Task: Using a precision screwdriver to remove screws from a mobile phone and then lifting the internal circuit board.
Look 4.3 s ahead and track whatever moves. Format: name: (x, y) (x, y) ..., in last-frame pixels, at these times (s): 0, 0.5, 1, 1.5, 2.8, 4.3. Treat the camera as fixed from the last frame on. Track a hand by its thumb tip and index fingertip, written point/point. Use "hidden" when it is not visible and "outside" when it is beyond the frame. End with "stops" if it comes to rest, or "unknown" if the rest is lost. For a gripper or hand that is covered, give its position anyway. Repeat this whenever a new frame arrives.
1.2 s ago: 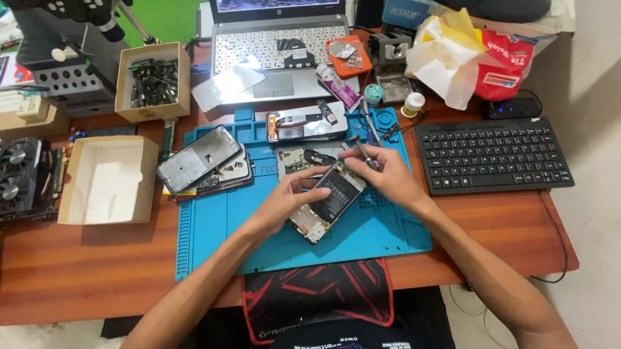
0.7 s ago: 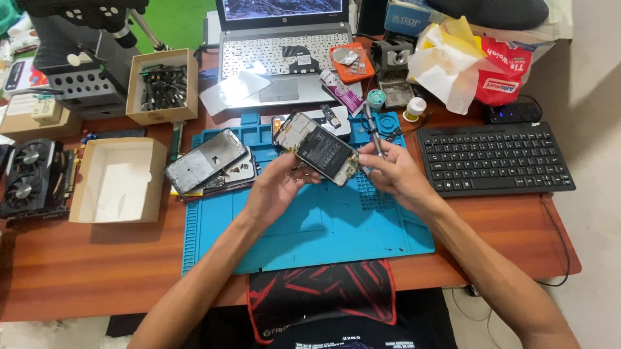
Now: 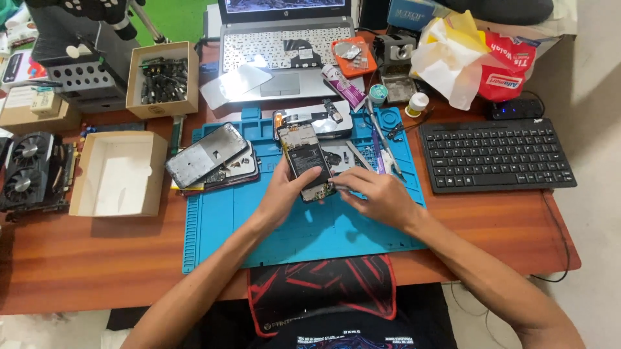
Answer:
silver precision screwdriver: (347, 189) (333, 201) (336, 210) (339, 202) (333, 205) (349, 203)
right hand: (340, 187)/(333, 181) (341, 191)/(328, 184) (337, 193)/(327, 183) (335, 191)/(330, 186) (337, 191)/(331, 188) (352, 181)/(344, 183)

